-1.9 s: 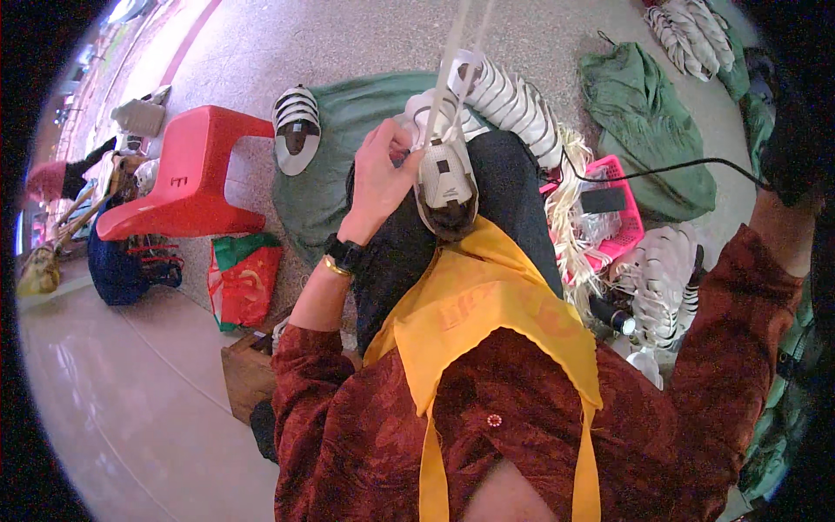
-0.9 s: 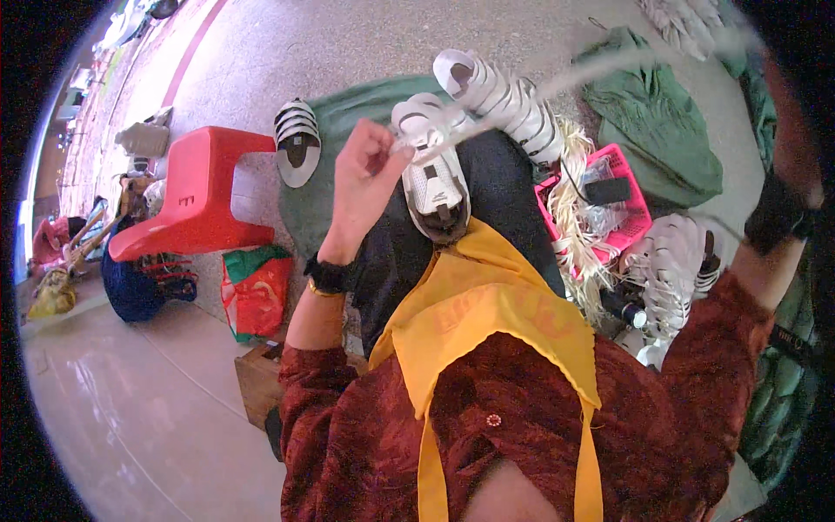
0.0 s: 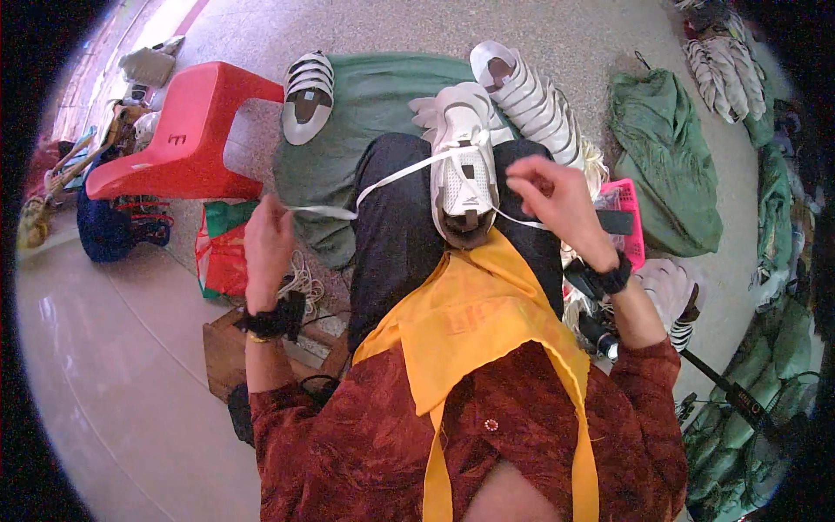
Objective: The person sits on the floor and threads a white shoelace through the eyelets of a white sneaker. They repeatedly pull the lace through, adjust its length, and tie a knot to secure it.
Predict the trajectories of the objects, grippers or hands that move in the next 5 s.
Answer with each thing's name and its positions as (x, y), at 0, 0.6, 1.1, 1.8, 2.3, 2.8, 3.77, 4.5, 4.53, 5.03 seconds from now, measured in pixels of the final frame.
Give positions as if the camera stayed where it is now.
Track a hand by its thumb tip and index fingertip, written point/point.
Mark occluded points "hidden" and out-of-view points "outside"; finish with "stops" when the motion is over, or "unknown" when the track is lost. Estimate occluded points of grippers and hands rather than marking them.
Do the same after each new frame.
white shoelace: (424, 163) (463, 146) (467, 150) (463, 154) stops
left hand: (289, 207)/(280, 209) (439, 147)/(433, 141) (448, 145)/(439, 151) (448, 154)/(435, 152) (446, 150)/(437, 147) (443, 148)/(440, 141) (411, 191)/(401, 188) (405, 164)/(398, 162) (402, 165)/(396, 164) (368, 192)/(360, 191)
right hand: (512, 184)/(513, 178) (487, 144)/(487, 135) (492, 143)/(491, 135) (492, 141)/(493, 134) (483, 180)/(491, 179) (522, 183)/(527, 186) (515, 196)/(526, 189) (505, 163)/(504, 159) (509, 163)/(508, 158) (537, 167)/(533, 159)

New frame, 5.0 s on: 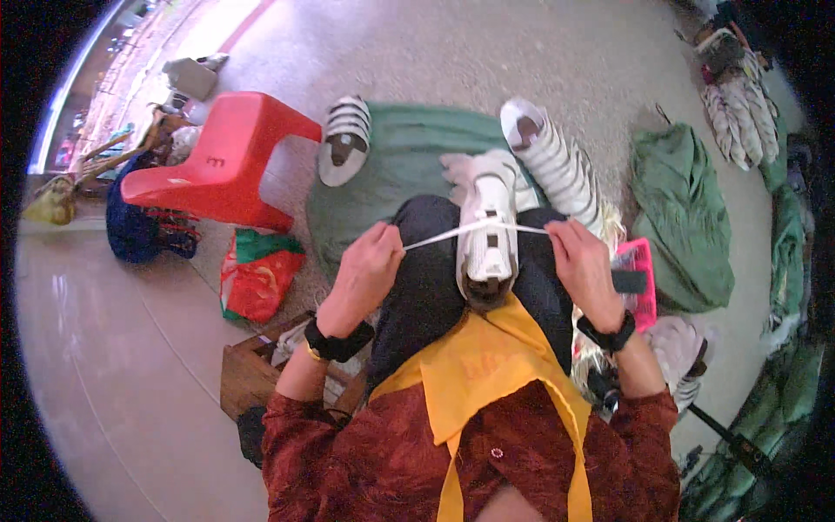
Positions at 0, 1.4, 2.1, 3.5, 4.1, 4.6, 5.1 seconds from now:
white shoelace: (485, 223) (467, 217) (494, 224) (483, 216) stops
left hand: (398, 248)/(391, 248) (191, 239)/(186, 240) (195, 240)/(192, 241) (452, 225)/(449, 225) (453, 223)/(451, 223) (455, 219)/(456, 216) (461, 222)/(457, 221)
right hand: (555, 235)/(552, 228) (683, 260)/(680, 255) (691, 280)/(689, 275) (523, 219)/(518, 212) (518, 218)/(516, 216) stops

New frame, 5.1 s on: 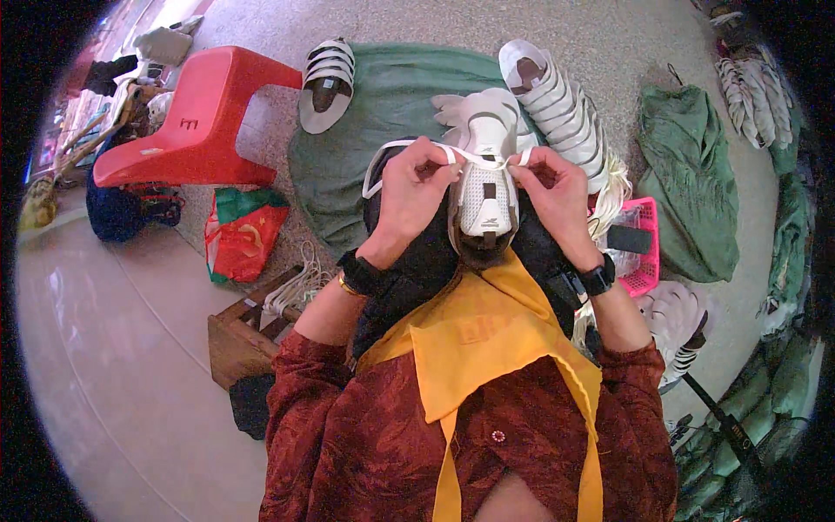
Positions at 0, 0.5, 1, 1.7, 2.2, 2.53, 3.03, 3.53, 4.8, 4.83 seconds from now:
white shoelace: (484, 163) (487, 162) (484, 163) (485, 162) (481, 161) (464, 156) (499, 177) (528, 173) (489, 174) (490, 174)
left hand: (455, 168)/(450, 168) (462, 168)/(455, 172) (459, 172)/(448, 171) (459, 185)/(461, 167) (458, 182)/(462, 168) (456, 181)/(457, 169) (458, 173)/(457, 166) (483, 168)/(481, 174) (453, 156)/(447, 152) (455, 158)/(450, 154)
right hand: (513, 166)/(513, 164) (514, 166)/(520, 168) (512, 176)/(521, 168) (518, 184)/(522, 172) (516, 181)/(511, 171) (483, 183)/(482, 172) (551, 191)/(551, 192) (624, 158)/(608, 168) (527, 200)/(531, 195) (528, 200)/(532, 197)

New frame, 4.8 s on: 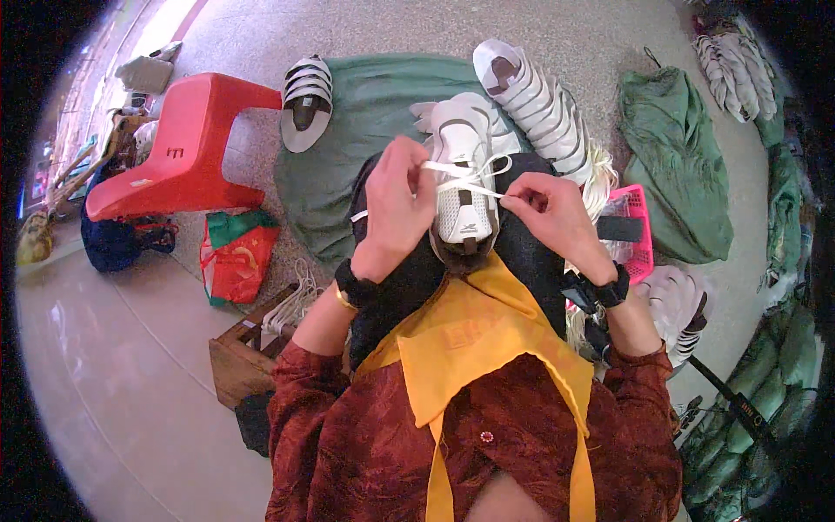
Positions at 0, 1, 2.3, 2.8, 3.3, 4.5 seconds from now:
left hand: (429, 166)/(423, 163) (441, 186)/(436, 180) (360, 222)/(345, 217) (366, 224)/(357, 224) (355, 226)/(344, 227) (206, 255)/(203, 254)
right hand: (508, 200)/(512, 197) (569, 229)/(573, 230) (493, 189)/(497, 179) (514, 198)/(520, 194) (537, 196)/(539, 190) (682, 218)/(680, 213)

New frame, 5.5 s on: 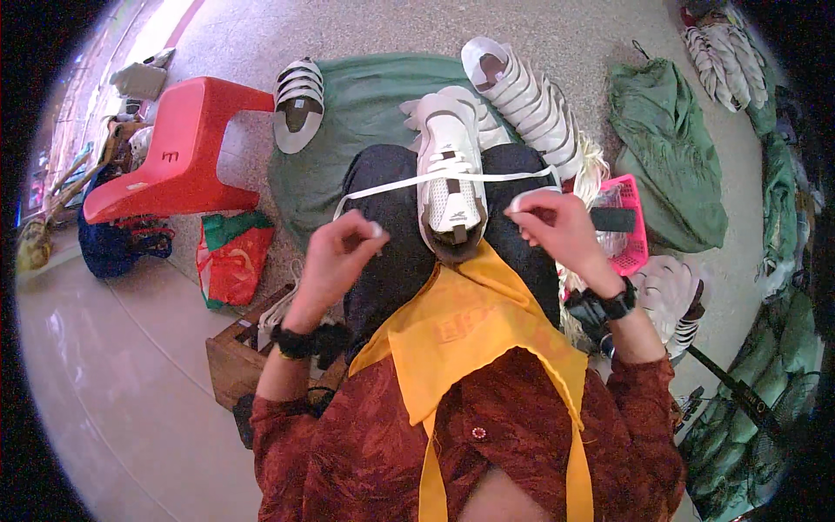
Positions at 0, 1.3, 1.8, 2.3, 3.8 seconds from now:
white shoelace: (450, 174) (452, 170) (451, 168) (450, 167) (470, 180)
left hand: (374, 240)/(370, 239) (414, 177)/(413, 175) (422, 181)/(416, 184) (418, 180)/(408, 181) (436, 193)/(426, 191)
right hand: (521, 213)/(516, 210) (483, 173)/(498, 170) (480, 180)/(486, 169) (484, 185)/(483, 172) (623, 179)/(615, 187)

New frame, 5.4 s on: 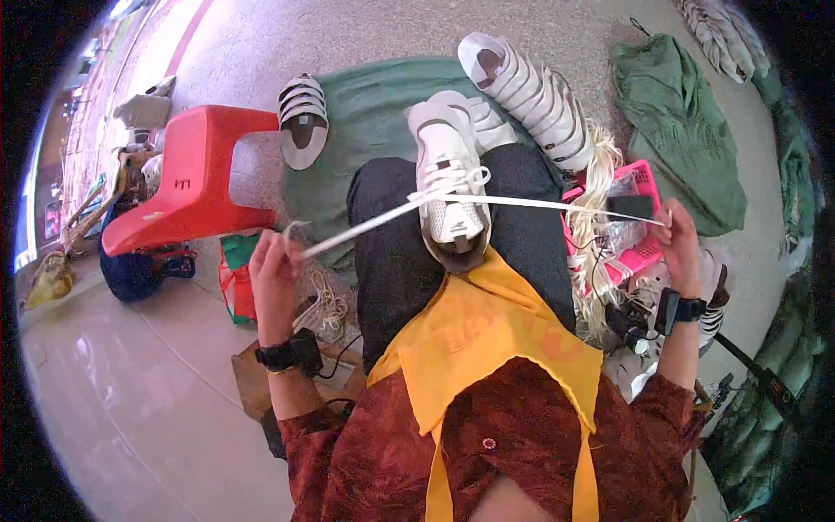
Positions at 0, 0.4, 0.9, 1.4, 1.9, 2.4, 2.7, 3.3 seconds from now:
left hand: (284, 236)/(285, 240) (406, 206)/(396, 196) (425, 194)/(420, 190) (432, 200)/(423, 186) (432, 202)/(422, 199) (435, 204)/(422, 199) (380, 232)/(367, 232) (377, 202)/(368, 205)
right hand: (672, 201)/(670, 214) (609, 198)/(603, 195) (503, 201)/(504, 195) (544, 205)/(543, 198) (483, 188)/(479, 186) (484, 184)/(478, 173) (485, 187)/(485, 177) (491, 215)/(495, 212)

